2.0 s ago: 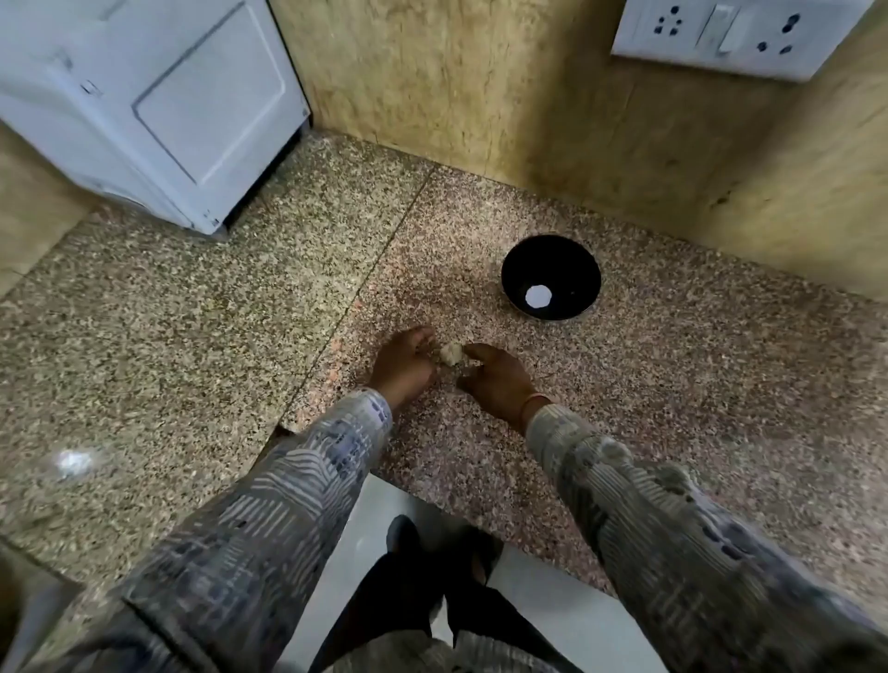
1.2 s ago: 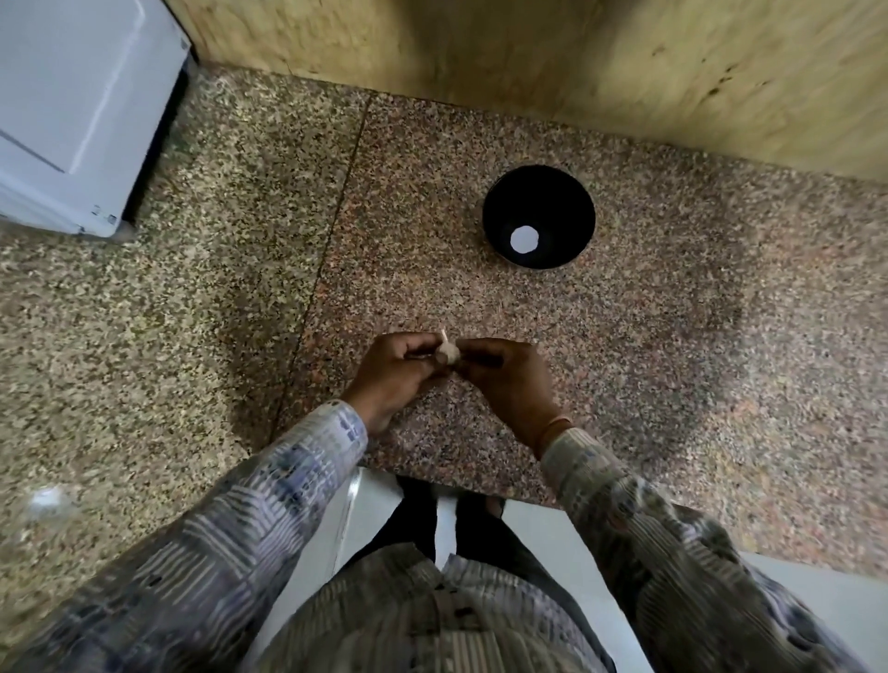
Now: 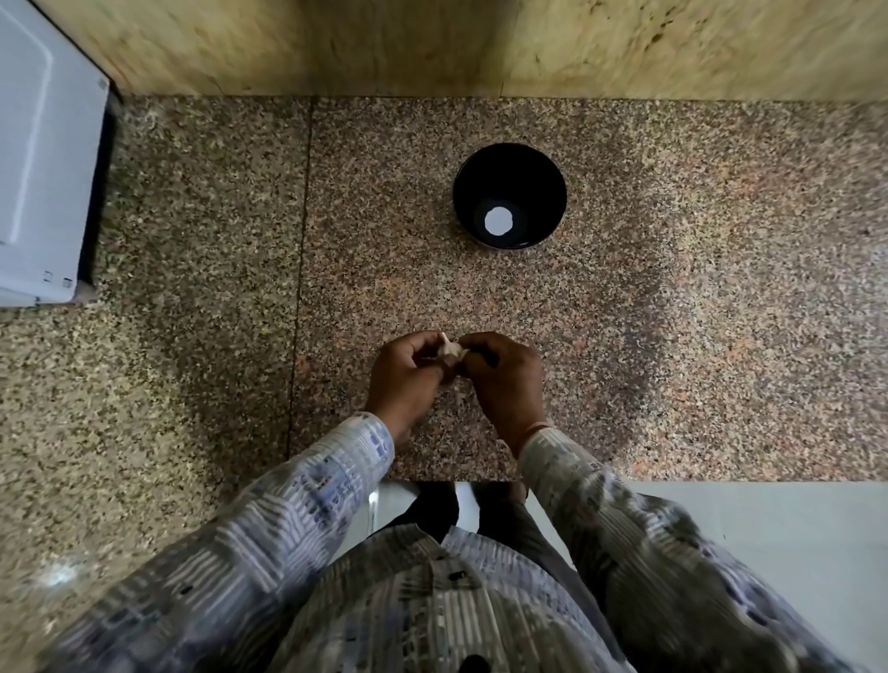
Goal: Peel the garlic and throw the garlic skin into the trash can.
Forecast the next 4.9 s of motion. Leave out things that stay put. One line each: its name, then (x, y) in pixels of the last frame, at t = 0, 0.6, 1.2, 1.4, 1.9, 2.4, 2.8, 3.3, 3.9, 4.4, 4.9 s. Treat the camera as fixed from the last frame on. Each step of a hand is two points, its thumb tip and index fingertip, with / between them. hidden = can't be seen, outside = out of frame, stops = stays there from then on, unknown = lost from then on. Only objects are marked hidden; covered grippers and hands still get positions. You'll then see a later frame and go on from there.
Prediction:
white garlic bulb: (451, 352) (417, 337) stops
small garlic clove: hidden (465, 347) (476, 352) (473, 353) (484, 354) (488, 351) (487, 354) (485, 352) (489, 357) stops
left hand: (456, 355)/(455, 340) (421, 350)/(422, 330) (447, 384)/(454, 365) (457, 367)/(468, 334) (480, 364)/(483, 349) (479, 350)/(484, 349) (472, 362)/(479, 356) (474, 357)/(480, 356) (479, 354)/(487, 351) (475, 372)/(488, 359) (487, 359)/(497, 349)
right hand: (466, 361)/(463, 344) (472, 363)/(469, 345) (491, 362)/(483, 352) (489, 365)/(481, 346) (492, 358)/(495, 335) (497, 350)/(497, 351) (495, 356)/(497, 361) (496, 353)/(501, 351) (503, 357)/(501, 355) (497, 360)/(491, 357) (507, 369)/(501, 366)

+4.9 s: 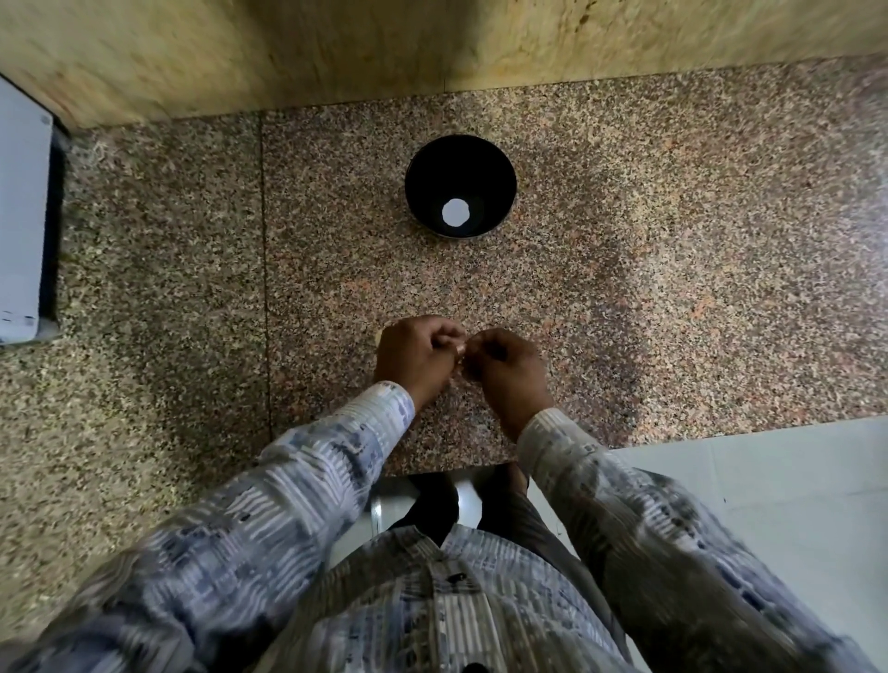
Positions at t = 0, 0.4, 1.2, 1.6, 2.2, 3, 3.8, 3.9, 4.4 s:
small garlic clove: (462, 346) (473, 343) (462, 351) (463, 341) (474, 322) (473, 311) stops
left hand: (456, 346)/(465, 335) (462, 353)/(464, 336) (449, 360)/(454, 347) (451, 352)/(451, 338) (448, 367)/(455, 350) (426, 387)/(434, 363) (438, 390)/(437, 381) (435, 394)/(440, 387) (438, 443)/(448, 429)
right hand: (478, 354)/(471, 351) (479, 349)/(476, 343) (473, 355)/(469, 350) (478, 353)/(474, 349) (484, 323)/(479, 329) (455, 382)/(443, 339) (487, 401)/(494, 413) (490, 401)/(488, 407) (494, 393)/(501, 379)

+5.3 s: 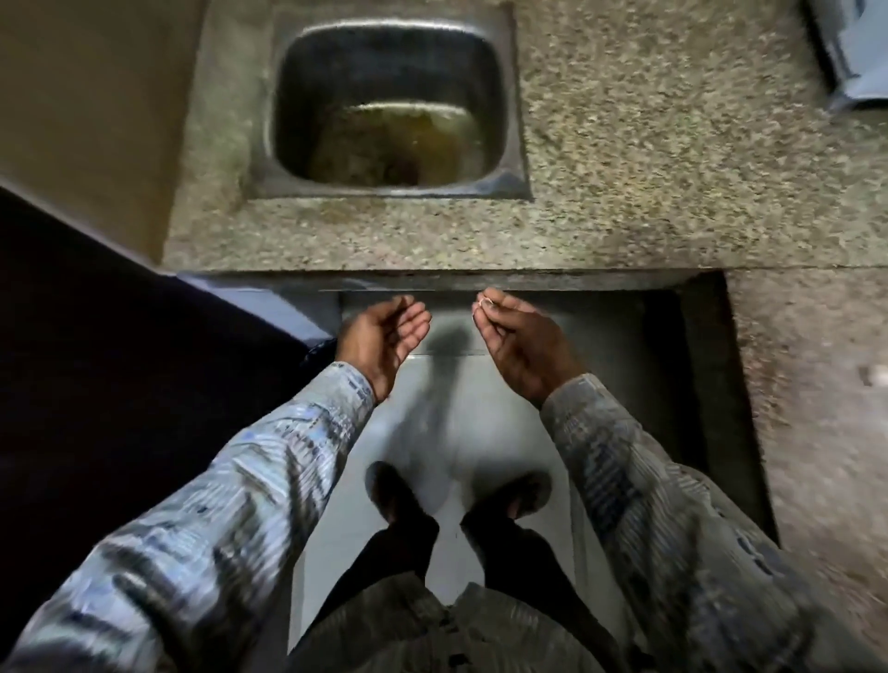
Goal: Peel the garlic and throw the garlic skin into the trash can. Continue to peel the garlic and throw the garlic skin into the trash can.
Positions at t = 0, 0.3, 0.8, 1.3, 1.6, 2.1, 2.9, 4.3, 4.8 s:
papery garlic skin scraps: (486, 301) (354, 320) (335, 375) hidden hidden hidden hidden hidden hidden
left hand: (400, 303)/(413, 302) (297, 336)/(310, 333) (292, 380)/(303, 376) (313, 391)/(315, 386) (308, 387)/(311, 382) (319, 396)/(310, 375) (323, 390)/(311, 329) outside outside
right hand: (485, 311)/(485, 295) (356, 326)/(351, 316) (339, 374)/(333, 369) (342, 381)/(343, 378) (341, 375)/(339, 375) (333, 383)/(320, 362) (370, 379)/(359, 310) outside outside

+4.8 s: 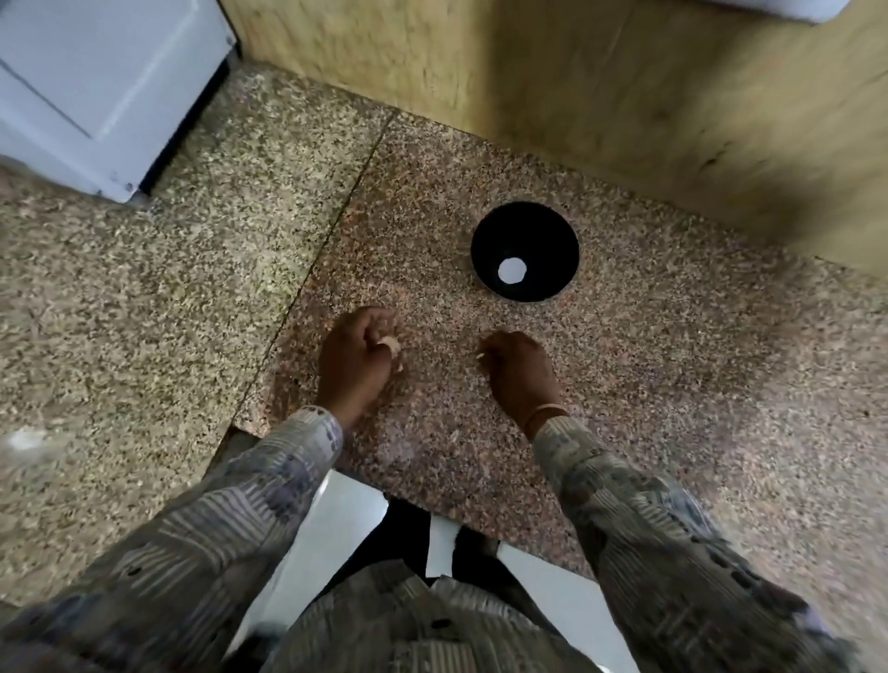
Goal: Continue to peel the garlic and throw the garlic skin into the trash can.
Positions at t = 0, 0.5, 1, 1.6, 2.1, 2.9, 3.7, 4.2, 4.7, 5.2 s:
white garlic bulb: (388, 346) (390, 347) (428, 357) (373, 339) stops
small garlic clove: (481, 355) (505, 284) stops
small garlic clove: hidden hidden hidden (399, 362) (444, 385) (474, 391) (474, 390) (472, 392) (468, 401) (470, 385)
left hand: (392, 349)/(394, 321) (377, 353)/(393, 328) (431, 372)/(436, 346) (378, 350)/(375, 332) (410, 366)/(418, 354) (464, 396)/(460, 392) (461, 397)/(463, 395) (459, 391)/(467, 392) (455, 401)/(466, 405) (462, 388)/(468, 386)
right hand: (488, 358)/(484, 357) (522, 293)/(518, 286) (438, 380)/(442, 363) (400, 375)/(398, 358) (453, 387)/(450, 388) (477, 392)/(479, 390) (478, 385)/(482, 392) (481, 390)/(479, 392) (475, 400)/(468, 401) (478, 397)/(473, 393)

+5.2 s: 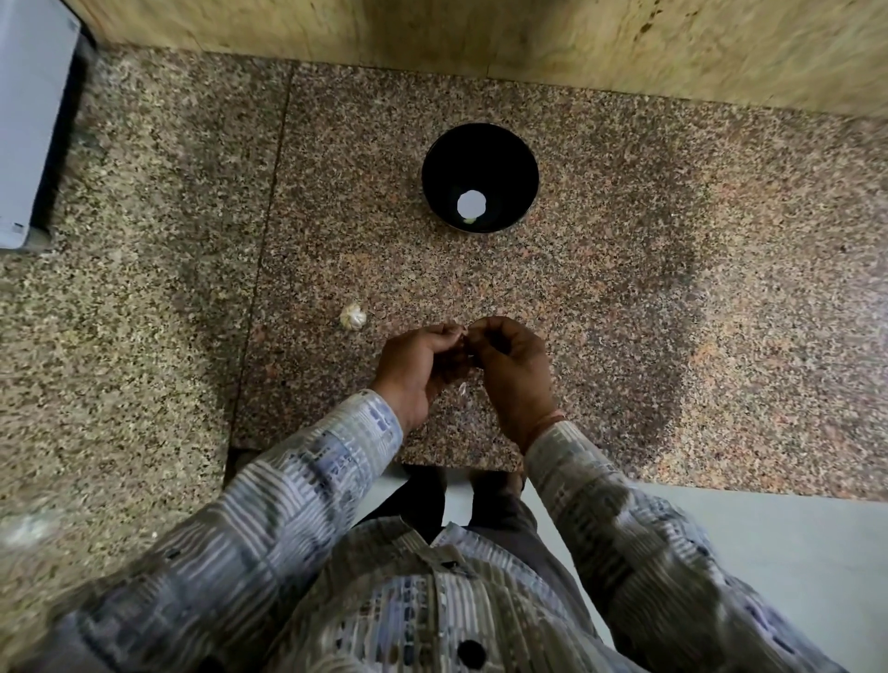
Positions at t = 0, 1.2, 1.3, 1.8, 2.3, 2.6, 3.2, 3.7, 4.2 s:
small garlic clove: (465, 332) (454, 343) (453, 343) (461, 339) (464, 342) (459, 343) (458, 343) (471, 325) (471, 297)
left hand: (458, 337)/(463, 334) (447, 345)/(457, 343) (440, 351)/(452, 347) (452, 345)/(456, 343) (455, 350)/(460, 348) (452, 343)/(458, 345) (449, 337)/(457, 348) (447, 349)/(454, 358) (410, 377)/(429, 357)
right hand: (476, 341)/(471, 339) (453, 345)/(458, 342) (458, 345)/(456, 343) (468, 347)/(462, 352) (465, 355)/(464, 348) (470, 355)/(470, 345) (474, 360)/(465, 352) (478, 326)/(469, 331) (502, 335)/(492, 313)

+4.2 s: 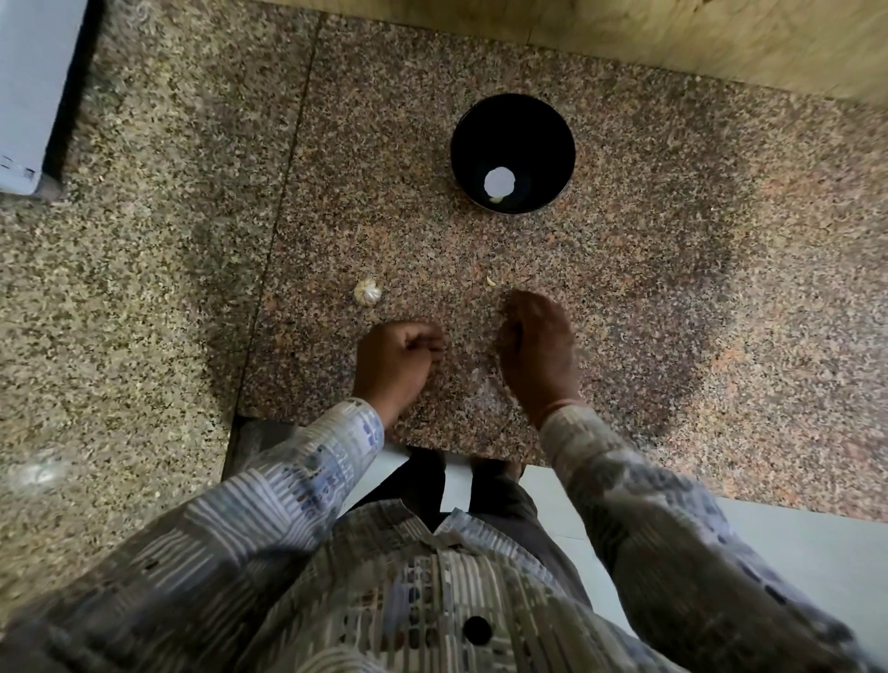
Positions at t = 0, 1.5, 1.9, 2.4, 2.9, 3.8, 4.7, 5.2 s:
papery garlic skin scraps: (479, 373) hidden hidden hidden (520, 408) outside outside hidden
left hand: (422, 359)/(443, 340) (431, 410)/(438, 386) (447, 425)/(452, 403) (463, 426)/(470, 416) (459, 425)/(468, 422) outside outside outside
right hand: (521, 323)/(512, 300) (518, 341)/(509, 307) (497, 398)/(469, 366) (528, 407)/(529, 410) (521, 396)/(519, 394) outside outside (333, 655)/(332, 650)

